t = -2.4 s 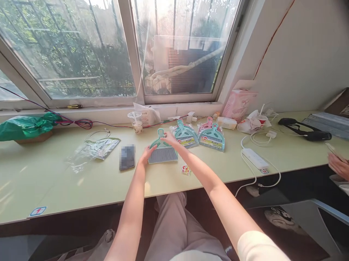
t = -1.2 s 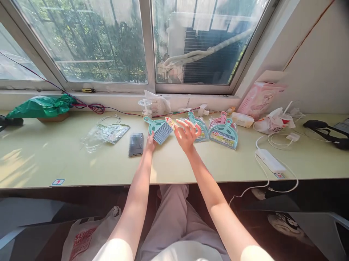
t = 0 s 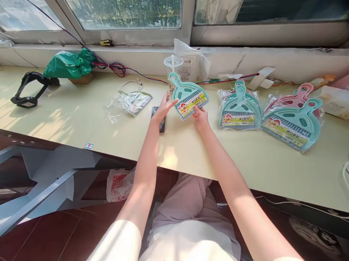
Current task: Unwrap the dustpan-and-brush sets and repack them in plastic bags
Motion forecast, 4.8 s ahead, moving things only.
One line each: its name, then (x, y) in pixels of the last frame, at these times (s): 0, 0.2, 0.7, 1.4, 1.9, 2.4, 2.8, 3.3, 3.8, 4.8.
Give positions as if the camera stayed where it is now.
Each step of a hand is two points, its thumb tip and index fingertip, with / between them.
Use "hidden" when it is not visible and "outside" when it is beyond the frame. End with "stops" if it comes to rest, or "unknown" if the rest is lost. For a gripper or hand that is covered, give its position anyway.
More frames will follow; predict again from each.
teal dustpan-and-brush set: (188, 98) (192, 96) (193, 96) (191, 99) (195, 107) (192, 110) (189, 112) (197, 105) (196, 106) (205, 101)
yellow printed label card: (193, 104) (196, 106) (197, 105) (194, 107) (197, 113) (193, 114) (192, 116) (198, 110) (195, 111) (204, 108)
clear plastic bag: (115, 109) (115, 109) (113, 115) (130, 104) (149, 106) (160, 101) (177, 84) (186, 74) (198, 87) (210, 99)
left hand: (169, 98)/(164, 91) (133, 105)/(125, 96) (121, 118)/(119, 113) (124, 108)/(122, 103) (158, 102)/(158, 100) (160, 101)/(159, 102) (171, 99)/(173, 94) (175, 98)/(179, 90) (187, 103)/(192, 100) (203, 118)/(201, 110)
right hand: (194, 105)/(195, 105) (197, 104)/(197, 104) (196, 104)/(196, 103) (196, 107)/(197, 107) (201, 114)/(203, 114) (198, 115)/(200, 115) (197, 116)/(198, 115) (202, 113)/(203, 112) (200, 113)/(200, 112) (208, 111)/(208, 109)

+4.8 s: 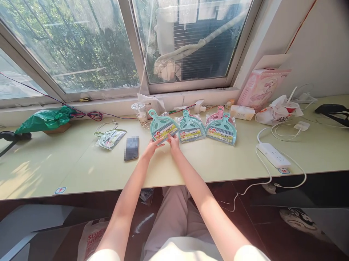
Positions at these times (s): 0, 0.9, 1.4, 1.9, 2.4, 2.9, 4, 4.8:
teal dustpan-and-brush set: (162, 128) (153, 128) (160, 134) (163, 136) (164, 134) (164, 130) (230, 139) (193, 129)
yellow printed label card: (165, 132) (155, 133) (161, 140) (163, 143) (165, 140) (164, 137) (227, 147) (193, 138)
clear plastic bag: (160, 125) (153, 128) (160, 134) (163, 136) (164, 134) (164, 130) (230, 139) (193, 129)
left hand: (162, 139)/(162, 134) (150, 137)/(150, 135) (154, 141)/(154, 140) (157, 144)/(157, 143) (153, 140)/(158, 140) (159, 139)/(159, 137) (184, 137)/(186, 137) (180, 135)/(180, 132)
right hand: (168, 134)/(168, 132) (165, 135)/(161, 133) (171, 138)/(171, 139) (172, 138)/(170, 137) (176, 136)/(177, 128) (176, 134)/(177, 128) (239, 152)/(240, 148) (204, 136)/(205, 134)

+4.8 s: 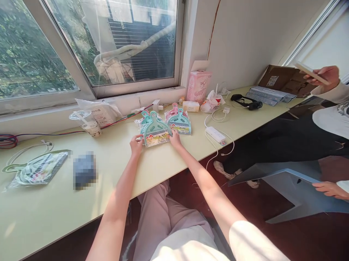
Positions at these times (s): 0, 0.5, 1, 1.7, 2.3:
teal dustpan-and-brush set: (155, 130) (153, 131) (153, 128) (153, 123) (154, 119)
yellow printed label card: (157, 138) (155, 138) (155, 135) (155, 131) (155, 126)
clear plastic bag: (155, 130) (153, 131) (153, 128) (153, 123) (154, 119)
right hand: (166, 135)/(167, 133) (166, 134)/(167, 130) (165, 131)/(166, 127) (166, 127)/(166, 123) (165, 123)/(167, 117)

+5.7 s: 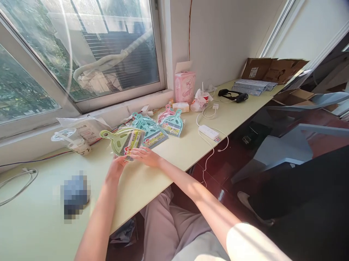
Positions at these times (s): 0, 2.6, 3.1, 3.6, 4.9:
olive green dustpan: (125, 141) (129, 151) (128, 156) hidden (109, 157)
olive green hand brush: (126, 141) (131, 151) (129, 156) hidden (148, 151)
yellow printed label card: (133, 143) (139, 153) (139, 159) (147, 160) (143, 170)
clear plastic bag: (125, 143) outside stops
right hand: (140, 157)/(130, 157) (143, 150)/(144, 149) (143, 157)/(142, 155) (155, 153)/(155, 148) (143, 148)/(149, 150)

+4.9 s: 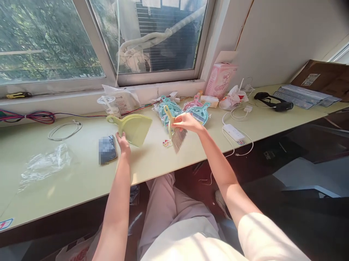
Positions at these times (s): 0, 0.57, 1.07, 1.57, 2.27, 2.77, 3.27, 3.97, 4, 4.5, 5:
olive green dustpan: (135, 128) (149, 142) (141, 137) (145, 140) (144, 139) (146, 138) (144, 138) (138, 133) (138, 132) (137, 129) (142, 130)
olive green hand brush: (174, 130) (185, 142) (160, 142) (145, 140) (144, 139) (146, 138) (145, 138) (139, 132) (139, 131) (137, 129) (142, 130)
yellow printed label card: (167, 144) (167, 144) (167, 144) (167, 144) (167, 144) (167, 164) (161, 160) (143, 135) stops
left hand: (127, 131)/(128, 129) (140, 138)/(138, 138) (133, 132)/(135, 131) (140, 134)/(141, 131) (138, 134)/(138, 132) (137, 133)/(137, 133) (137, 135)/(137, 134) (136, 133)/(136, 132) (137, 134)/(136, 132) (139, 137)/(135, 130) (143, 138)/(138, 128)
right hand: (171, 126)/(175, 129) (187, 135)/(187, 132) (163, 132)/(164, 131) unknown

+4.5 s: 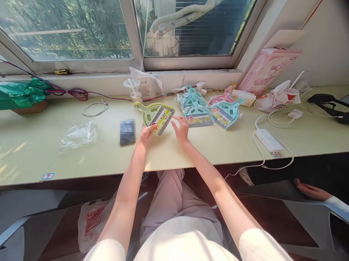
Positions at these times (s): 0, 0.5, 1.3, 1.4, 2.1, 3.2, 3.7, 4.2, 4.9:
olive green dustpan: (156, 117) (162, 118) (165, 119) (165, 120) (174, 112) (167, 115) (172, 112) stops
olive green hand brush: (157, 117) (162, 118) (166, 119) (165, 120) (174, 112) (168, 115) (172, 112) stops
yellow printed label card: (162, 122) (166, 123) (170, 124) (169, 124) (178, 117) (171, 120) (176, 118) (175, 117) (173, 118)
clear plastic bag: (80, 136) (80, 136) (69, 140) (81, 133) (148, 118) (159, 107) (169, 111) stops
left hand: (158, 125)/(155, 117) (162, 127)/(158, 116) (77, 143)/(76, 141) (68, 132)/(70, 129) (154, 123)/(151, 117) (159, 121)/(161, 115) (168, 124)/(169, 117) (172, 128)/(168, 116) (171, 127)/(170, 121)
right hand: (172, 122)/(171, 119) (169, 124)/(170, 121) (171, 126)/(174, 122) (171, 126)/(174, 122) (180, 121)/(182, 116) (172, 123)/(177, 120) (176, 120)/(180, 118) (176, 120)/(181, 117) (174, 121)/(178, 119)

